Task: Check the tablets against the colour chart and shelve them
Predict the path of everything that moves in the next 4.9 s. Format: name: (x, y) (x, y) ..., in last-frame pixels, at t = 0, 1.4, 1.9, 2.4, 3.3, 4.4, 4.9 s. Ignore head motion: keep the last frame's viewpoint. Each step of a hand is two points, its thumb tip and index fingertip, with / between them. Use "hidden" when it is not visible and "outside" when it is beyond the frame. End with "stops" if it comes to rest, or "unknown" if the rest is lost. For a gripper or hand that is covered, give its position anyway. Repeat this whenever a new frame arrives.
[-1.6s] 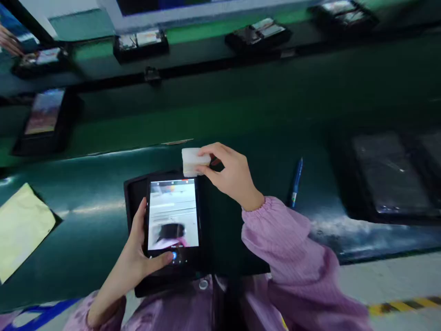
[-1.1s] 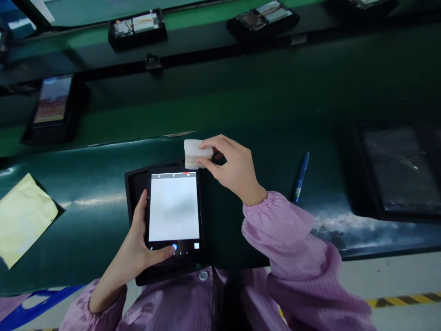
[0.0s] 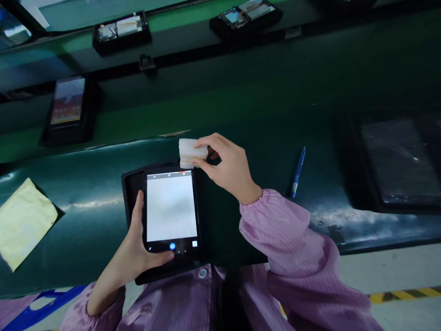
white foam block: (192, 153) (233, 129) (270, 121) (220, 154) (215, 152) (219, 138) (219, 138)
black tablet: (170, 214) (161, 230) (190, 175) (303, 32) stops
black tray: (162, 222) (168, 226) (193, 176) (301, 39) stops
black tablet: (68, 101) (68, 101) (68, 101) (68, 101) (128, 84) (143, 179) (143, 179)
black tray: (70, 110) (70, 110) (70, 110) (70, 110) (129, 97) (153, 194) (153, 194)
left hand: (175, 244)/(137, 191) (129, 244)/(118, 217) (181, 221)/(154, 176) (230, 115)/(219, 91) (118, 129)/(112, 127) unknown
right hand: (193, 158)/(195, 150) (236, 127)/(241, 117) (274, 133)/(297, 108) (234, 153)/(233, 135) (204, 167)/(221, 124) (174, 197)/(168, 182) (182, 192)/(170, 184)

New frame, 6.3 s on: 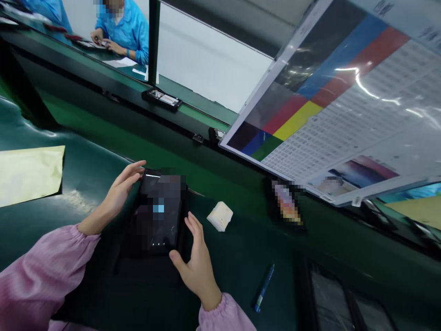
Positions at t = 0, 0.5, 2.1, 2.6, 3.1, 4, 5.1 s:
black tablet: (158, 211) (158, 234) (169, 243) (268, 257) (298, 264) (291, 258) (303, 263)
left hand: (141, 174)/(144, 163) (139, 181)/(154, 185) (152, 200)/(167, 190) unknown
right hand: (171, 249)/(190, 216) (194, 232)/(186, 221) (198, 240)/(191, 234) (370, 320)/(305, 251) outside/(318, 251) outside/(315, 255) outside/(332, 252)

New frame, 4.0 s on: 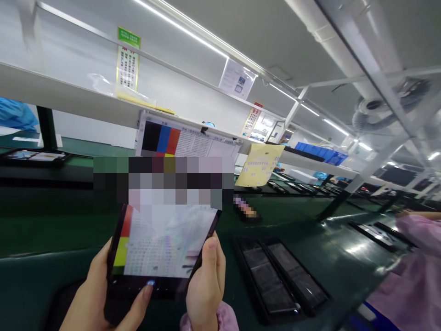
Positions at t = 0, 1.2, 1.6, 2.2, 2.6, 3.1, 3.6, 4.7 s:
white foam block: hidden hidden hidden hidden hidden (159, 245) (151, 250) (134, 251)
black tablet: (167, 234) (166, 232) (166, 232) (175, 224) (170, 223) (123, 290) outside outside
right hand: (210, 237)/(196, 227) (212, 230)/(195, 219) (212, 229)/(196, 219) (212, 224)/(196, 215) (200, 224)/(186, 216) (167, 236)/(166, 229) (148, 259)/(150, 236) (142, 257)/(124, 255)

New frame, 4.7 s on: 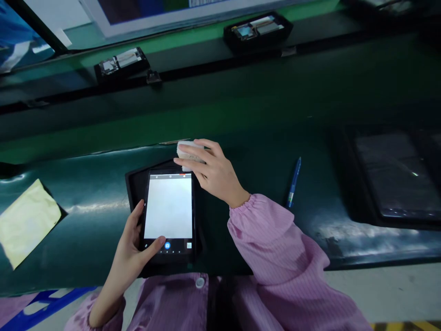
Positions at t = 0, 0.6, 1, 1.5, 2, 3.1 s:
white foam block: (189, 154) (188, 153) (189, 153) (205, 146) (213, 143) (222, 143)
black tablet: (169, 214) (170, 214) (169, 214) (170, 215) (162, 214) (171, 120)
black tray: (163, 213) (163, 213) (163, 213) (163, 213) (160, 219) (171, 121)
left hand: (164, 231)/(142, 201) (169, 238)/(142, 200) (167, 244)/(137, 199) (139, 217)/(137, 201) (128, 229)/(120, 209) (174, 153)/(146, 118)
right hand: (197, 159)/(173, 159) (197, 159)/(172, 157) (195, 159)/(173, 154) (210, 150)/(207, 123) (218, 143)/(221, 115) (227, 141)/(226, 127)

